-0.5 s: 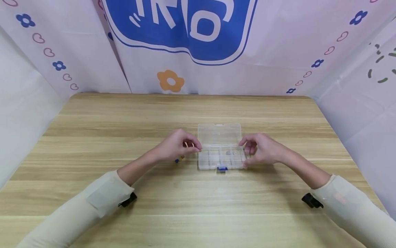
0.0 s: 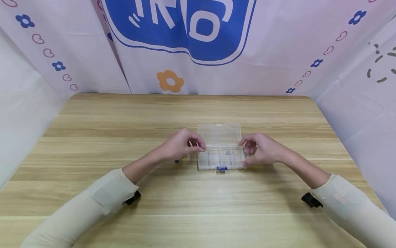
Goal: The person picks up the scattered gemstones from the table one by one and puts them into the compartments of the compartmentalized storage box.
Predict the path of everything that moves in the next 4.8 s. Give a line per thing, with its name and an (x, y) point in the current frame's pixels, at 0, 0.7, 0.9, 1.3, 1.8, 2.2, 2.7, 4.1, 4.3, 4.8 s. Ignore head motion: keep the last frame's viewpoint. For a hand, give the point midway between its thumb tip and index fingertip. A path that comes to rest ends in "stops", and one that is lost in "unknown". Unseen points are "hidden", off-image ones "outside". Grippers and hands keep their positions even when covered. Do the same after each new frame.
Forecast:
round amber gemstone: (205, 150) (211, 151) (213, 152) (218, 152) (223, 155) (226, 156) hidden (225, 162) stops
left hand: (199, 151) (205, 152) (206, 152) (212, 152) (217, 156) (220, 157) (220, 156) (176, 154) (172, 155) (170, 159)

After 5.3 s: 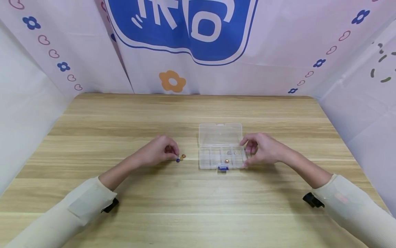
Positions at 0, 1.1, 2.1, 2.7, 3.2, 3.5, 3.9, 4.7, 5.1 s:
clear gemstone: (178, 156) (187, 150) (196, 146) (202, 146) (207, 147) (209, 147) (210, 147) (214, 148) (215, 148)
left hand: (172, 158) (181, 151) (190, 146) (196, 147) (201, 148) (202, 148) (204, 148) (208, 149) (209, 148)

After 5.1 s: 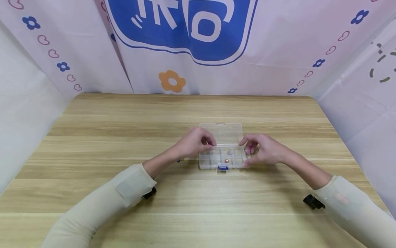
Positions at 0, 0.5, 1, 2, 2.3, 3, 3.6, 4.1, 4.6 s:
round amber gemstone: hidden hidden hidden (184, 156) (183, 156) (182, 156) (184, 155) (187, 154) (192, 151)
left hand: (209, 148) (210, 147) (196, 147) (180, 155) (179, 156) (176, 158) (178, 155) (181, 155) (186, 152)

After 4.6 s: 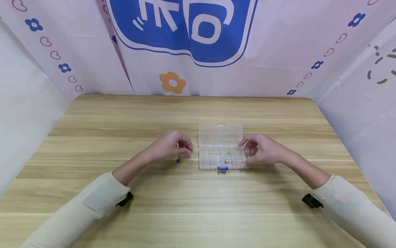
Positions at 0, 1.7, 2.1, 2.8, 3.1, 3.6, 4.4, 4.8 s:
round amber gemstone: (192, 152) (208, 152) (210, 153) (214, 155) (217, 156) (219, 160) stops
left hand: (186, 153) (202, 152) (205, 153) (209, 155) (211, 157) (210, 156) (190, 155) (181, 155)

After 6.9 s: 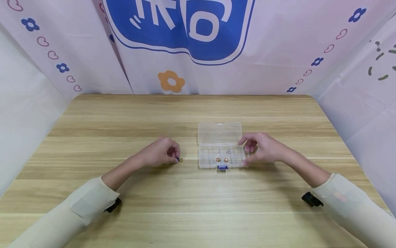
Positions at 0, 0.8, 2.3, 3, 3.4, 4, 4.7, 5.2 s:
blue gemstone: (178, 159) (179, 159) (182, 154) (194, 152) (198, 150) (203, 148) (204, 153) (204, 153)
left hand: (172, 161) (173, 161) (176, 155) (189, 153) (193, 151) (198, 148) (195, 148) (183, 152)

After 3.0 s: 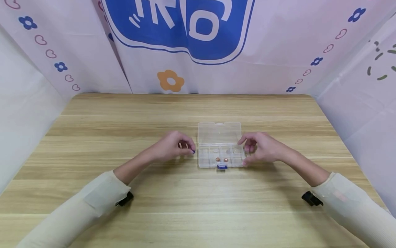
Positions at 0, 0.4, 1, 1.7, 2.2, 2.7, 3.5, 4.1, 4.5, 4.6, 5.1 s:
blue gemstone: (194, 152) (198, 149) (203, 147) (204, 152) stops
yellow gemstone: (181, 159) (181, 159) (181, 159) (181, 159) (181, 159) (181, 159) (183, 159) (183, 159) (184, 157) (185, 156) (187, 153)
left hand: (189, 153) (193, 151) (197, 148) (194, 148) (183, 152) (177, 152) (177, 159) (177, 160) (178, 158) (179, 157) (182, 154)

